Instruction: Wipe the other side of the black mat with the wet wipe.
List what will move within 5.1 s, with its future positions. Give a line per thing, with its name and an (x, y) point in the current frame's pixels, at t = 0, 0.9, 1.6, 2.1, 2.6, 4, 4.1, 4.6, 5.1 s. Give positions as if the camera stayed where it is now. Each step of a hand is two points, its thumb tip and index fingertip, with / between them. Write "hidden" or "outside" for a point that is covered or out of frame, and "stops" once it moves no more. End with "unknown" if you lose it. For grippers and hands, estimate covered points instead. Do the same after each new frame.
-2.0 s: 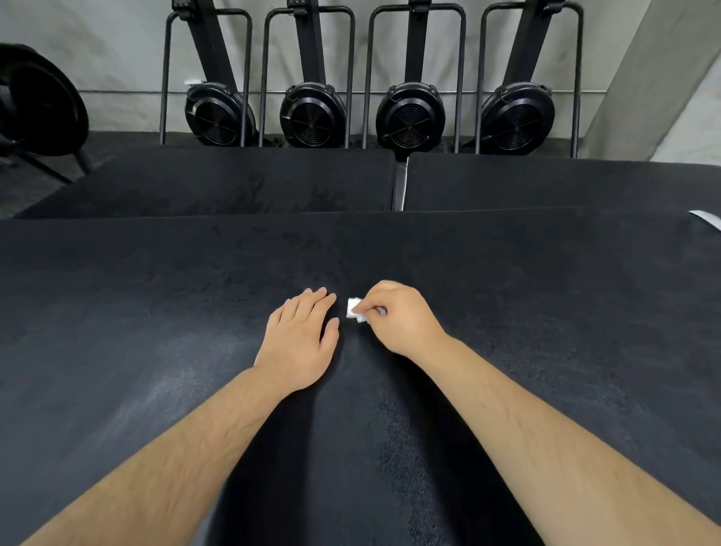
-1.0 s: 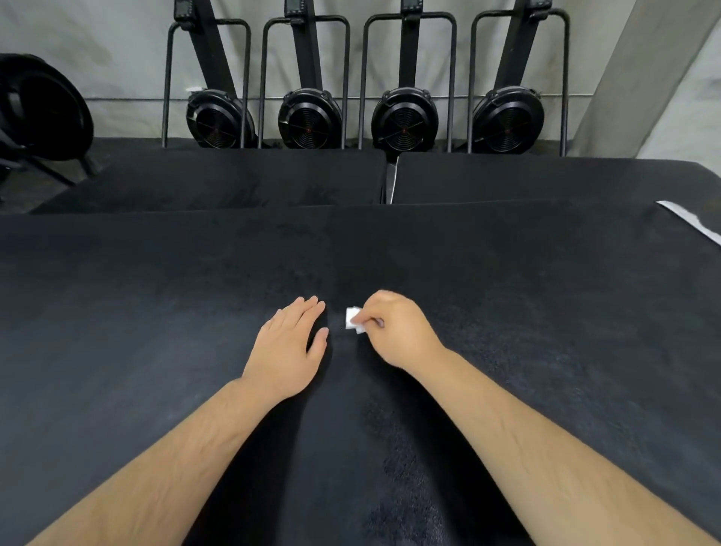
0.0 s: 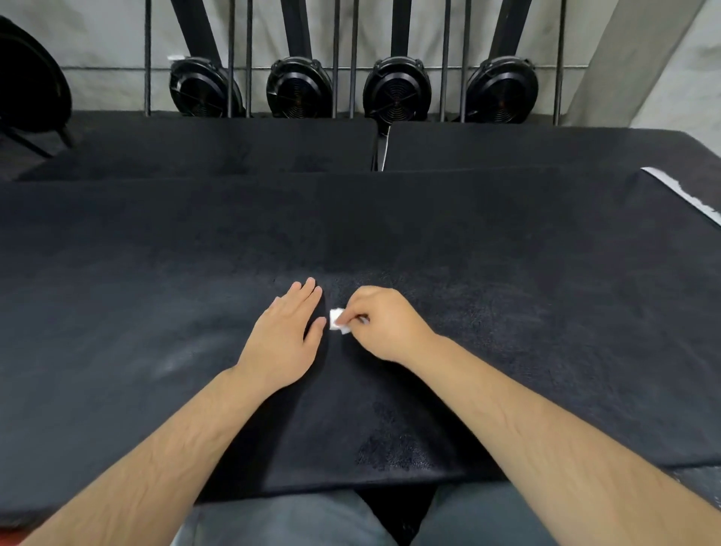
folded white wet wipe: (339, 321) (337, 305) (348, 313) (336, 349) (354, 355) (373, 466) (336, 468) (290, 482) (283, 491)
left hand: (319, 317)/(314, 285) (307, 338)/(305, 304) (310, 339)/(308, 306) (309, 365)/(313, 343) (308, 369)/(314, 352) (301, 421)/(315, 398) (302, 420)/(315, 398) (265, 409)/(284, 391) (222, 417)/(253, 394)
right hand: (356, 317)/(338, 324) (355, 304)/(336, 307) (368, 313)/(349, 319) (356, 348)/(336, 356) (373, 354)/(353, 361) (398, 457)/(378, 470) (363, 466)/(341, 480) (317, 478)/(296, 491) (311, 478)/(288, 499)

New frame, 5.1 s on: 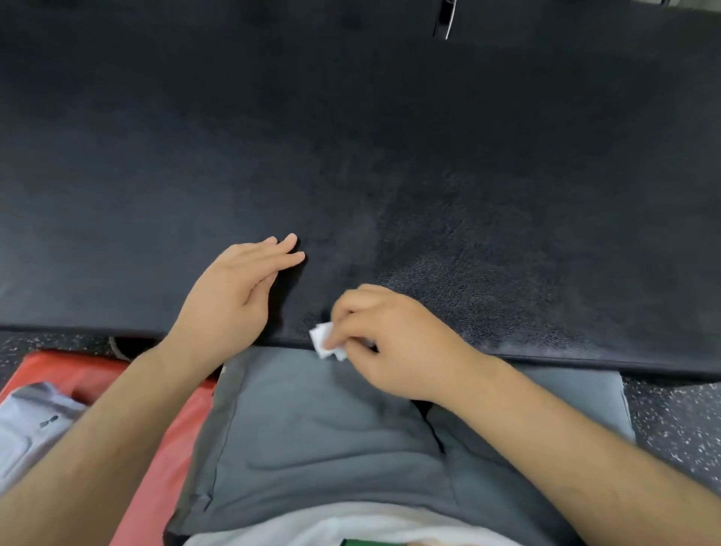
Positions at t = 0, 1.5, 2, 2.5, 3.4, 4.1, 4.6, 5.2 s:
folded white wet wipe: (327, 341) (347, 197) (322, 212) (343, 174) (335, 157) (333, 130) (345, 113) (356, 88)
left hand: (266, 273)/(297, 257) (292, 248)/(303, 216) (323, 218)/(307, 182) (320, 215)/(311, 177) (319, 178)/(309, 140) (333, 143)/(315, 111) (328, 141)/(316, 107) (338, 141)/(324, 114)
right hand: (354, 335)/(331, 349) (363, 201)/(344, 203) (333, 221)/(318, 223) (357, 175)/(342, 179) (351, 160)/(336, 167) (345, 132)/(330, 135) (361, 114)/(344, 117) (373, 93)/(358, 93)

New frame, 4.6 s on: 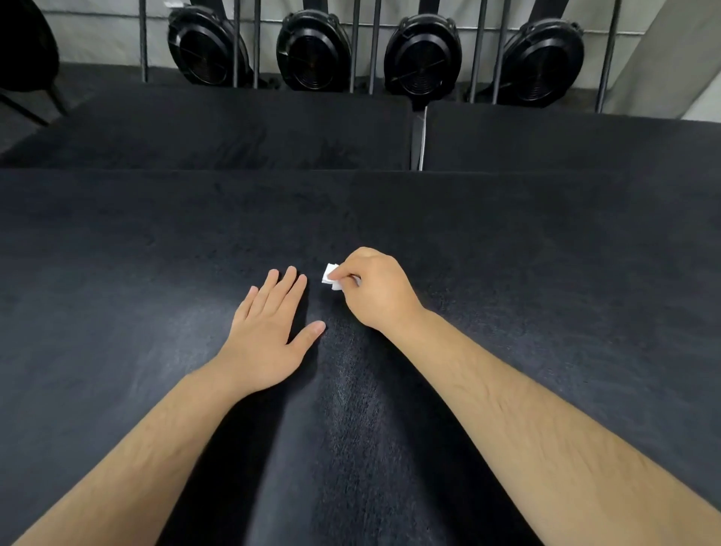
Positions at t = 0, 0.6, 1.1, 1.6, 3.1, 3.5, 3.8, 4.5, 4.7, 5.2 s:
folded white wet wipe: (332, 276) (341, 240) (322, 252) (323, 234) (313, 171) (299, 186) (290, 185) (302, 209) (291, 238) (293, 266)
left hand: (317, 322)/(300, 270) (328, 321)/(309, 275) (326, 297)/(311, 248) (319, 276)/(308, 228) (317, 273)/(302, 207) (321, 279)/(301, 208) (313, 259)/(283, 195) (312, 259)/(285, 199) (305, 263)/(286, 203) (284, 284)/(271, 242)
right hand: (349, 275)/(331, 279) (359, 245)/(343, 244) (340, 255)/(324, 260) (338, 232)/(322, 235) (322, 170)/(316, 168) (314, 186)/(302, 185) (307, 185)/(294, 187) (317, 207)/(302, 209) (306, 243)/(291, 239) (314, 265)/(296, 269)

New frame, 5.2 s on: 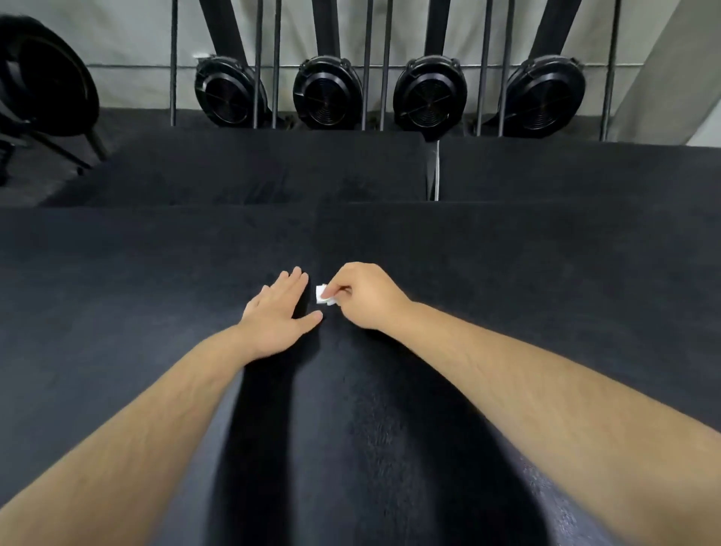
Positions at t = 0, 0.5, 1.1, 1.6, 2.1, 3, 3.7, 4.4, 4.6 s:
folded white wet wipe: (324, 295) (346, 278) (329, 302) (315, 367) (331, 369) (323, 436) (317, 478) (323, 471) (337, 540)
left hand: (316, 312)/(302, 272) (313, 314)/(302, 271) (298, 354)/(293, 320) (299, 356)/(296, 318) (290, 373)/(291, 330) (303, 426)/(308, 386) (286, 483)/(299, 440) (283, 498)/(298, 448) (279, 528)/(291, 469)
right hand: (344, 294)/(327, 298) (363, 276)/(347, 279) (346, 305)/(329, 304) (326, 371)/(320, 381) (349, 369)/(331, 372) (347, 435)/(329, 456) (340, 470)/(321, 520) (342, 463)/(317, 472) (364, 530)/outside

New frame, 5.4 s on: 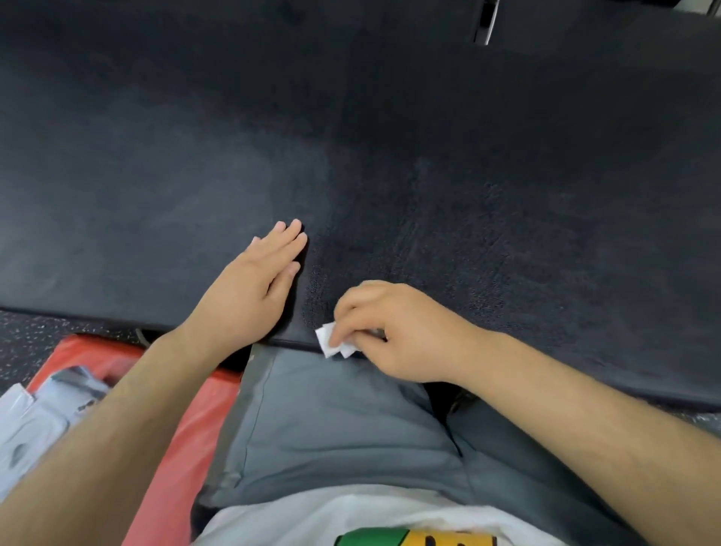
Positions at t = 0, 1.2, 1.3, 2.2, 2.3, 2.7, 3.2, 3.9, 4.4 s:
folded white wet wipe: (335, 341) (287, 328) (299, 334) (538, 344) (573, 343) (505, 302) (472, 311) (486, 271) (432, 276)
large black padded mat: (411, 175) (411, 177) (410, 176) (481, 162) (491, 162) (497, 176) stops
left hand: (289, 266)/(302, 234) (186, 328)/(244, 265) (188, 324)/(248, 267) (369, 307)/(437, 273) (389, 312)/(460, 275) (452, 353)/(475, 290) (456, 340)/(460, 279) (446, 315)/(436, 238) (442, 299)/(428, 240)
right hand: (358, 328)/(335, 342) (331, 341)/(288, 323) (337, 340)/(298, 329) (555, 345)/(537, 346) (582, 340)/(563, 344) (521, 323)/(507, 308) (493, 324)/(479, 328) (499, 278)/(486, 287) (446, 288)/(425, 292)

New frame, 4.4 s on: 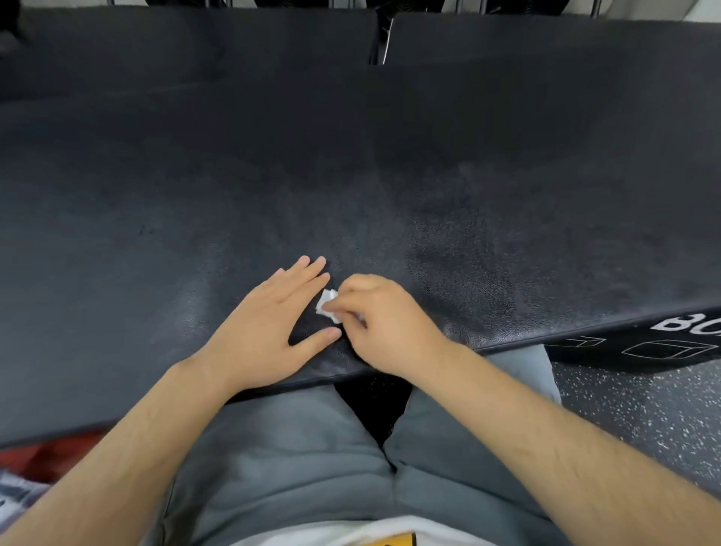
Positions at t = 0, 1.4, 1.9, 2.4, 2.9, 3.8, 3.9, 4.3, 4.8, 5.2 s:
folded white wet wipe: (329, 305) (350, 262) (371, 202) (350, 222) (351, 201) (365, 152) (348, 166) (335, 169) (347, 137) (345, 128)
left hand: (337, 327)/(325, 270) (325, 269)/(320, 246) (320, 271)/(312, 236) (324, 242)/(310, 237) (329, 221)/(320, 186) (330, 225)/(321, 193) (329, 225)/(321, 194) (332, 219)/(324, 197) (340, 174)/(327, 146) (339, 174)/(330, 150)
right hand: (342, 315)/(325, 322) (363, 269)/(347, 275) (388, 209)/(377, 217) (366, 226)/(352, 234) (369, 204)/(357, 211) (378, 154)/(368, 160) (360, 171)/(348, 177) (351, 175)/(339, 182) (359, 140)/(350, 149) (357, 131)/(346, 137)

